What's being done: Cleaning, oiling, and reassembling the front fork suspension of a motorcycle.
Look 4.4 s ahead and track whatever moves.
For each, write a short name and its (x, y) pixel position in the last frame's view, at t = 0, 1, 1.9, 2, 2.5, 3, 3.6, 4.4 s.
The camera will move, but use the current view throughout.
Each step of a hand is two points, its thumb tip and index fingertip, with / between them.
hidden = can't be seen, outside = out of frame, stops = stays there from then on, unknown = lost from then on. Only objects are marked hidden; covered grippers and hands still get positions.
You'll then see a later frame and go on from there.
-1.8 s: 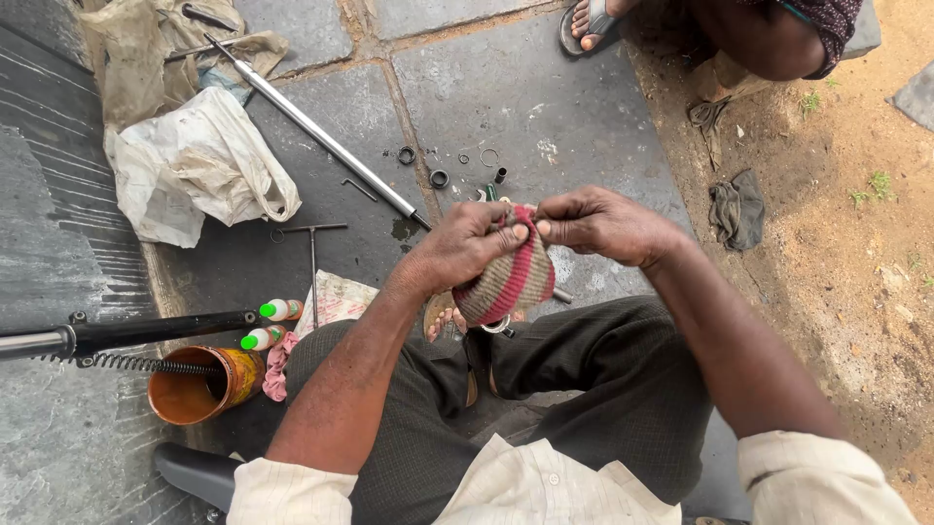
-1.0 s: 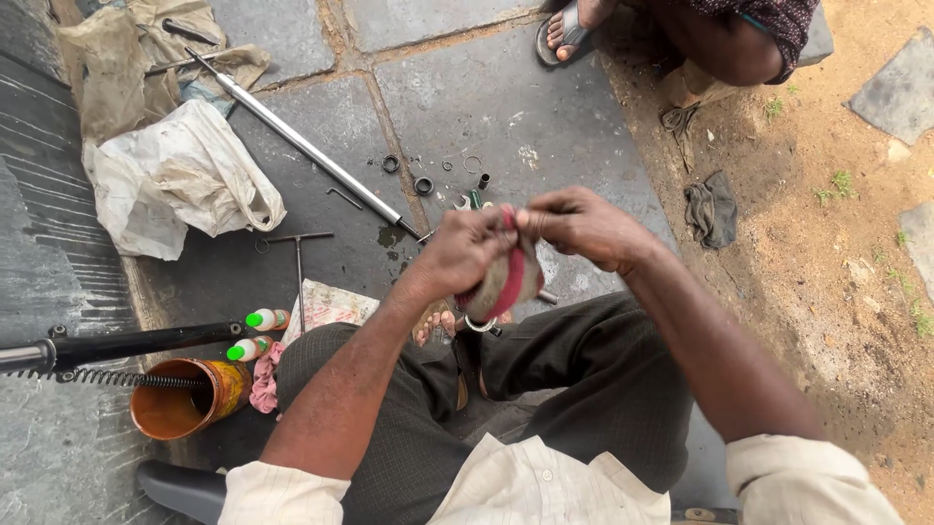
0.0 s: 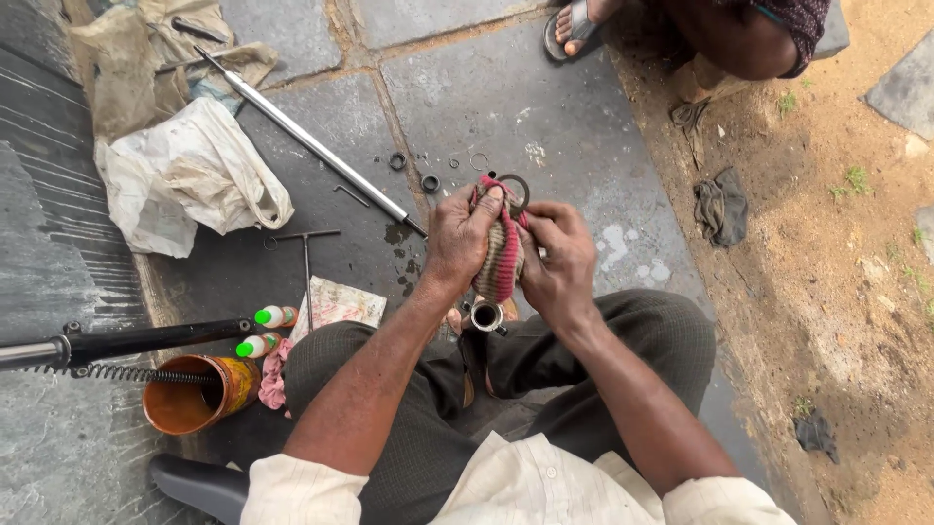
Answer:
red and beige striped rag: (499, 255) (525, 256) (505, 283) (497, 303) (518, 256) (531, 279) (537, 272) (515, 265)
thin metal washer ring: (511, 193) (532, 209) (534, 225) (538, 221) (558, 198) (544, 221) (535, 205) (525, 208)
left hand: (497, 190)/(508, 208) (521, 208)/(525, 218) (528, 242)/(519, 247) (531, 266)/(517, 266) (512, 212)/(524, 220) (538, 234)/(534, 235) (544, 229)/(539, 238) (522, 222)/(523, 225)
right hand: (517, 230)/(518, 217) (555, 211)/(540, 208) (534, 247)/(532, 246) (535, 273)/(539, 270) (568, 213)/(568, 207) (553, 229)/(549, 205) (548, 205)/(546, 210) (528, 212)/(526, 210)

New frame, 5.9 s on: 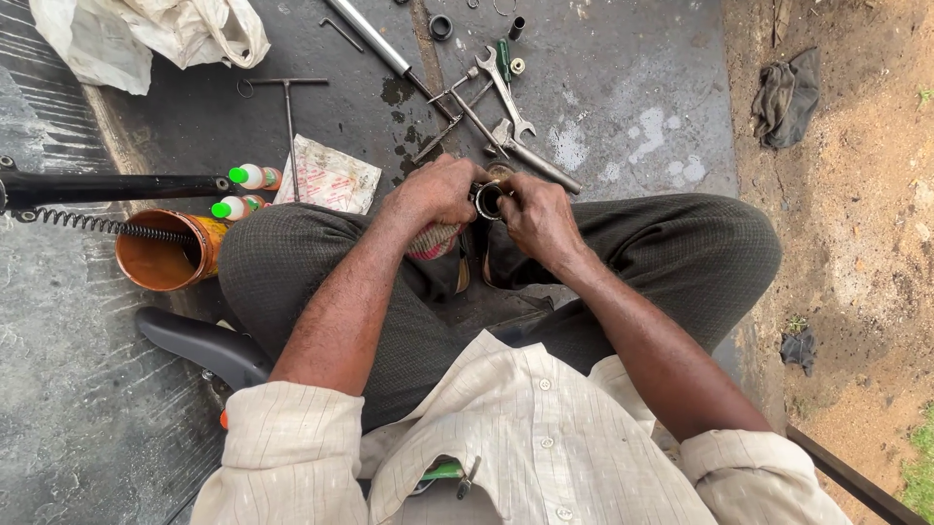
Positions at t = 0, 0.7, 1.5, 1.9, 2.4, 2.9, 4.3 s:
red and beige striped rag: (432, 241) (435, 239) (436, 242) (437, 242) (431, 241) hidden (412, 227)
black outer fork tube: (489, 201) (494, 200) (495, 202) (499, 202) (504, 207) (455, 226) outside
left hand: (463, 220)/(491, 180) (468, 220)/(486, 185) (479, 223)/(486, 185) (478, 224)/(484, 185) (418, 178)/(417, 161) (465, 251)/(414, 208) outside
right hand: (502, 202)/(500, 187) (510, 199)/(510, 187) (517, 224)/(505, 198) (497, 232)/(504, 180) (489, 220)/(507, 180) (459, 228)/(470, 166) (432, 236)/(433, 225)

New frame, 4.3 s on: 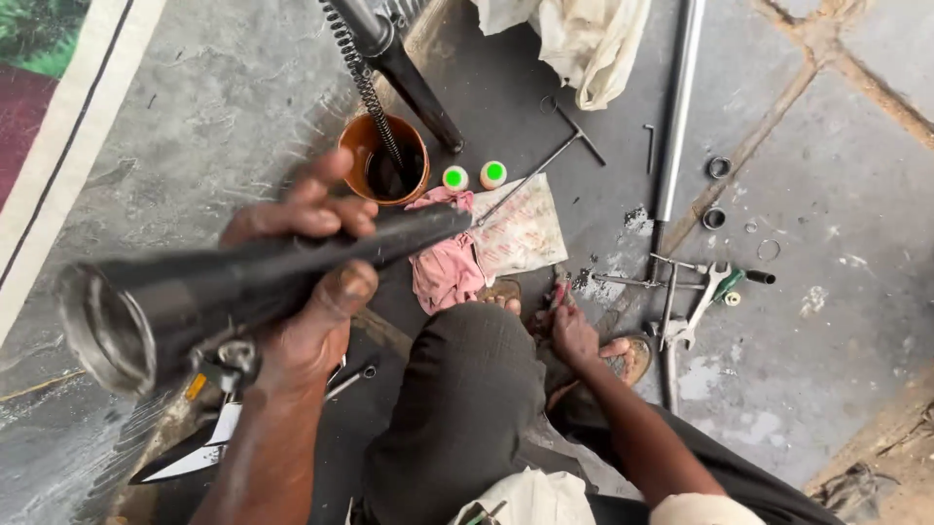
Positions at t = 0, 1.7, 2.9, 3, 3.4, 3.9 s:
black outer fork tube: (270, 280) hidden (464, 248) (512, 241) (660, 357) (637, 364)
yellow seal packet: hidden hidden (531, 232) (567, 225) (850, 339) outside
right hand: (552, 320)/(560, 313) (530, 200)/(550, 188) (538, 230)/(547, 227) (568, 222)/(576, 218) (899, 362)/(913, 342) outside

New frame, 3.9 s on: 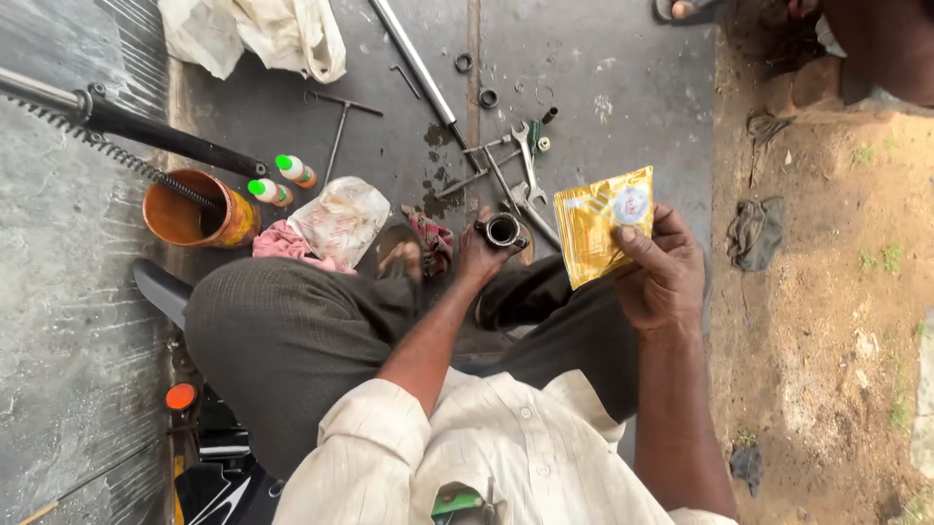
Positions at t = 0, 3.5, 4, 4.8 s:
black outer fork tube: (502, 230) hidden (555, 248) (555, 248)
yellow seal packet: (604, 225) outside (685, 126) (620, 102)
left hand: (526, 247)/(496, 213) (775, 289)/(797, 263) (635, 73)/(619, 83) (577, 59)/(592, 45)
right hand: (623, 227)/(638, 202) (698, 348)/(711, 322) (640, 88)/(660, 83) (599, 184)/(597, 158)

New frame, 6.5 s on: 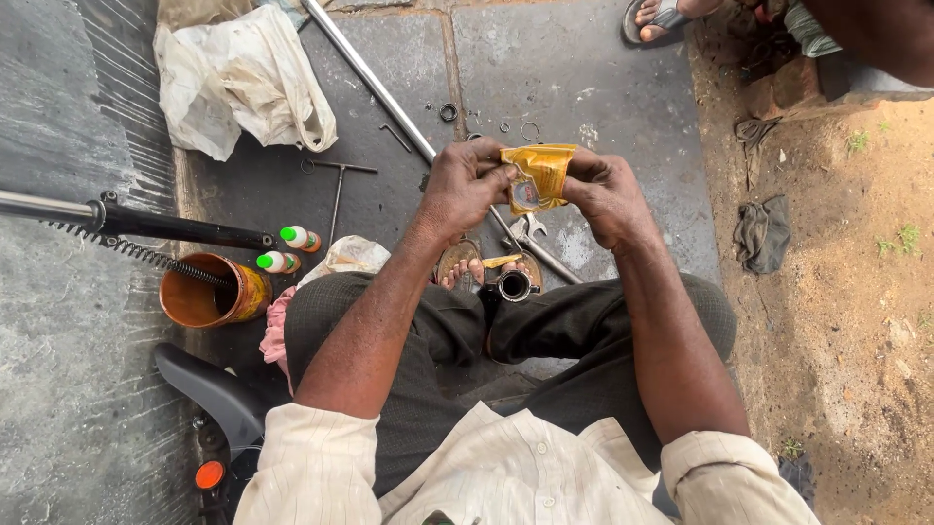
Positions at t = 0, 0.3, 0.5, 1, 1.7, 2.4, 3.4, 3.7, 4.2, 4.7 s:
black outer fork tube: (512, 287) (512, 287) (512, 287) (533, 283) (490, 220) (489, 244) (560, 208) (678, 212) (766, 214) (739, 229)
yellow seal packet: (537, 176) (484, 175) (447, 190) (430, 242) stops
black rubber oil seal: hidden (566, 161) (565, 162) (552, 173) (544, 236) (532, 248) (563, 207) (651, 202) (910, 201) outside
left hand: (516, 179)/(521, 161) (464, 166)/(466, 163) (443, 186)/(424, 161) (492, 318)/(525, 264) (529, 251)/(520, 214) (538, 263)/(524, 217) (559, 238)/(549, 207) (595, 218)/(600, 201) (635, 231)/(641, 206) (612, 244)/(608, 223)
right hand: (547, 185)/(541, 172) (584, 161)/(578, 158) (585, 164)/(577, 156) (543, 194)/(559, 148) (531, 275)/(545, 215) (522, 291)/(531, 228) (544, 255)/(550, 227) (640, 221)/(635, 207) outside/(912, 192) outside

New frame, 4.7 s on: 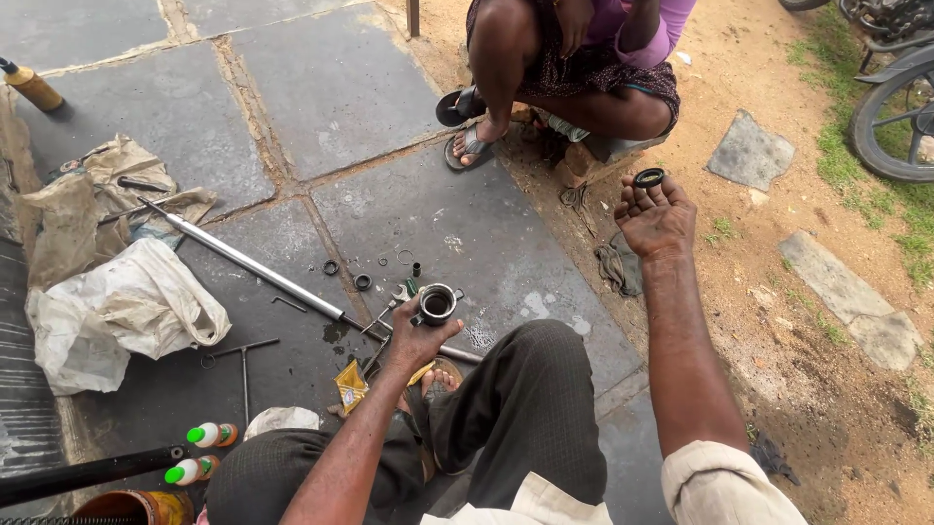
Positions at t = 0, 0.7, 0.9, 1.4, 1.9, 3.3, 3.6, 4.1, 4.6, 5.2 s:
black outer fork tube: (432, 308) (367, 359) (362, 383) (374, 387) (380, 382) (339, 374) (338, 368) (338, 369) (341, 371) (341, 361)
black rubber oil seal: (648, 178) (615, 153) (586, 156) (469, 198) (443, 193) (313, 303) (314, 305) (314, 306) (314, 306) (336, 188)
left hand: (460, 325)/(449, 310) (394, 360)/(390, 359) (389, 376)/(373, 378) (399, 381)/(379, 378) (402, 382)/(381, 378) (347, 363)/(335, 367) stops
right hand: (665, 178)/(646, 177) (638, 152)/(611, 154) (612, 156)/(585, 165) (492, 186)/(477, 208) (455, 188)/(446, 187) (320, 308)/(310, 292) (318, 309)/(308, 292) (318, 312)/(307, 291) (318, 313)/(308, 290) (331, 183)/(334, 190)

